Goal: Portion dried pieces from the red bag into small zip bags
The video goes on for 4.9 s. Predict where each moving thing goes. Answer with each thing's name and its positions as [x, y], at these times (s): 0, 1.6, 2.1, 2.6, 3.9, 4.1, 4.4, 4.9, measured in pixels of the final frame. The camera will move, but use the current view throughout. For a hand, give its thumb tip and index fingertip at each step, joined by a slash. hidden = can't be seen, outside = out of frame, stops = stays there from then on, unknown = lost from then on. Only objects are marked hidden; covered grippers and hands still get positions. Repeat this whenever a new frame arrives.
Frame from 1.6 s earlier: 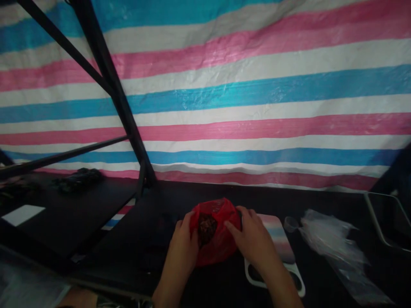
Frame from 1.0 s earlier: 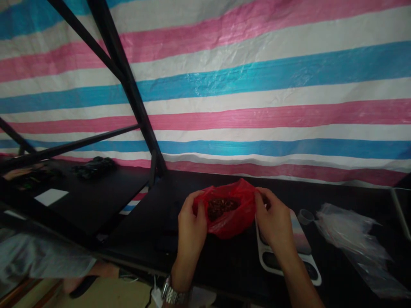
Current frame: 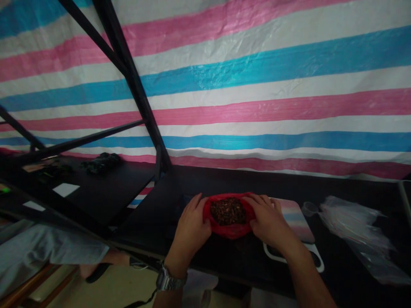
red plastic bag of dried pieces: [229, 215] [219, 210] stops
small clear zip bag: hidden [339, 215] [273, 246] [233, 232] [219, 219] [220, 220] [218, 220] [224, 225]
small clear plastic cup: [310, 209] [310, 209] [310, 209] [310, 209] [234, 205] [233, 209] [242, 203] [230, 209]
left hand: [202, 218]/[209, 197] [198, 250]/[211, 252] outside/[248, 233] [247, 230]/[245, 220] [217, 225]/[216, 200] [221, 223]/[215, 199] [217, 222]/[214, 200] [219, 231]/[221, 209]
right hand: [258, 218]/[240, 198] [332, 205]/[335, 197] [272, 251]/[264, 228] [267, 231]/[260, 211] [244, 207]/[231, 199] [239, 210]/[226, 201] [244, 206]/[236, 197] [233, 212]/[229, 209]

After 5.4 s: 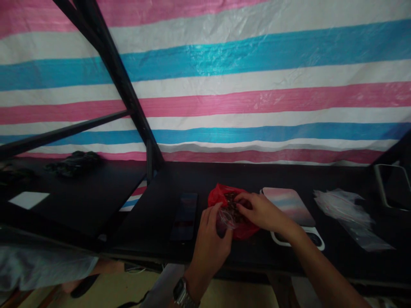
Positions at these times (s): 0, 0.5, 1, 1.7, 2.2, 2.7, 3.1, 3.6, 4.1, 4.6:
small clear zip bag: [225, 221] [223, 225] [219, 223] [220, 224] [222, 223] [220, 222] [222, 224] [224, 226] [238, 245] [286, 281]
small clear plastic cup: [236, 204] [247, 197] [239, 199] [239, 194] [229, 201] [229, 201] [229, 201] [226, 203] stops
left hand: [224, 222]/[222, 204] [222, 224]/[222, 209] [220, 221]/[220, 209] [220, 221]/[221, 209] [221, 220]/[222, 208] [215, 223]/[217, 208] [216, 225]/[218, 211] [221, 223]/[222, 212] [236, 239]/[234, 228] [273, 272]/[284, 258]
right hand: [237, 205]/[232, 205] [250, 196]/[246, 193] [242, 200]/[237, 199] [241, 195]/[237, 188] [249, 205]/[243, 196] [260, 199]/[250, 201] [259, 196]/[251, 199] [225, 210]/[225, 204] [245, 196]/[241, 195] [311, 238]/[302, 236]

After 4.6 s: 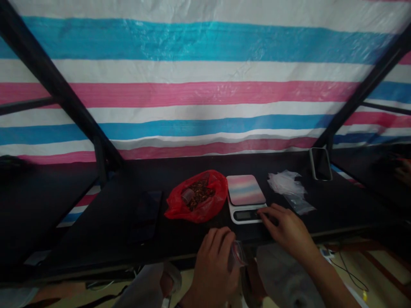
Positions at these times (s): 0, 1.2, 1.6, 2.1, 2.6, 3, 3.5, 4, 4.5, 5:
small clear zip bag: [238, 255] [255, 257] [259, 261] [255, 258] [220, 238] [209, 233] [204, 230] [194, 221] [185, 206] [196, 191]
small clear plastic cup: [188, 195] [188, 195] [188, 195] [188, 195] [188, 195] [188, 196] [205, 191] [201, 197] [200, 185] [197, 178]
left hand: [229, 250]/[237, 236] [272, 270]/[261, 245] [279, 276]/[270, 248] [272, 273]/[267, 252] [229, 243]/[226, 225] [214, 235]/[209, 217] [209, 230]/[200, 213] [199, 217]/[195, 205] [195, 200]/[183, 189] [202, 190]/[195, 178]
right hand: [262, 214]/[256, 214] [267, 213]/[264, 216] [268, 214]/[265, 216] [265, 214]/[265, 218] [210, 196]/[207, 196] [189, 195]/[192, 192] [204, 193]/[201, 190] [197, 201]/[197, 202] [201, 179]/[202, 179] [201, 182]/[198, 172]

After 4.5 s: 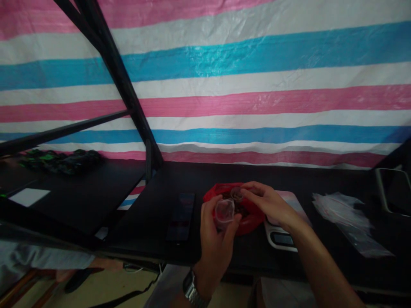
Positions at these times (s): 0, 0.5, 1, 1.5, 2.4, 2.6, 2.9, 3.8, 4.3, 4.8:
small clear zip bag: [224, 214] [230, 199] [221, 201] [217, 221] [231, 203] [230, 200] [230, 200] [200, 215] [207, 216] [205, 222]
small clear plastic cup: [237, 194] [235, 187] [240, 187] [229, 200] [240, 188] [235, 186] [234, 183] [236, 194] [227, 199] [230, 199]
left hand: [234, 210]/[222, 196] [236, 199]/[230, 186] [229, 199]/[218, 187] [221, 216]/[213, 207] [235, 202]/[228, 188] [235, 199]/[230, 185] [236, 197]/[227, 181] [209, 208]/[198, 196] [213, 210]/[208, 200] [214, 217]/[209, 210]
right hand: [240, 188]/[239, 188] [239, 191]/[236, 181] [241, 193]/[237, 184] [229, 198]/[227, 195] [241, 185]/[243, 179] [238, 189]/[236, 178] [237, 188]/[234, 177] [235, 196]/[233, 192] [224, 201]/[222, 200] [229, 201]/[228, 195]

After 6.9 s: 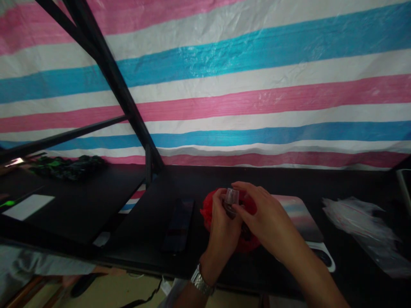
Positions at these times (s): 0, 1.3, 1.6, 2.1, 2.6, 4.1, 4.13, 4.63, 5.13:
small clear zip bag: [229, 209] [212, 235] [217, 230] [227, 213] [222, 215] [288, 216] stops
small clear plastic cup: [232, 197] [227, 209] [231, 209] [245, 192] [232, 201] [232, 207] stops
left hand: [241, 206]/[229, 191] [218, 224]/[215, 225] [224, 222]/[215, 219] [238, 208]/[220, 199] [223, 226]/[213, 200] [273, 248]/[280, 258] [272, 244]/[279, 255] [321, 304]/outside outside
right hand: [237, 205]/[228, 187] [224, 214]/[221, 205] [226, 208]/[223, 204] [246, 189]/[245, 183] [232, 203]/[224, 196] [303, 191]/[297, 190] [304, 191]/[298, 190] [314, 188]/[306, 185] [296, 194]/[290, 194]

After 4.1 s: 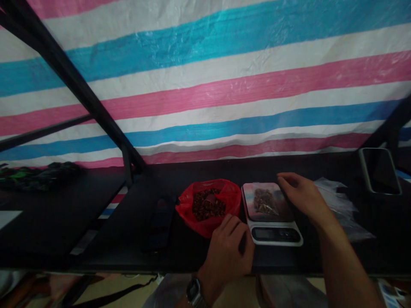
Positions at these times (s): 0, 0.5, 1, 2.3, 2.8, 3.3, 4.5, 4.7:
small clear zip bag: [265, 202] [265, 202] [265, 202] [224, 222] [220, 221] [224, 222] [215, 221] [215, 222]
left hand: [246, 230]/[252, 239] [285, 276]/[285, 291] outside unknown
right hand: [278, 177]/[274, 176] [286, 173]/[281, 171] [272, 181]/[267, 181] [208, 194]/[207, 190] [206, 197]/[206, 195] [210, 196]/[210, 195] [209, 202]/[211, 194] [207, 203]/[211, 193]

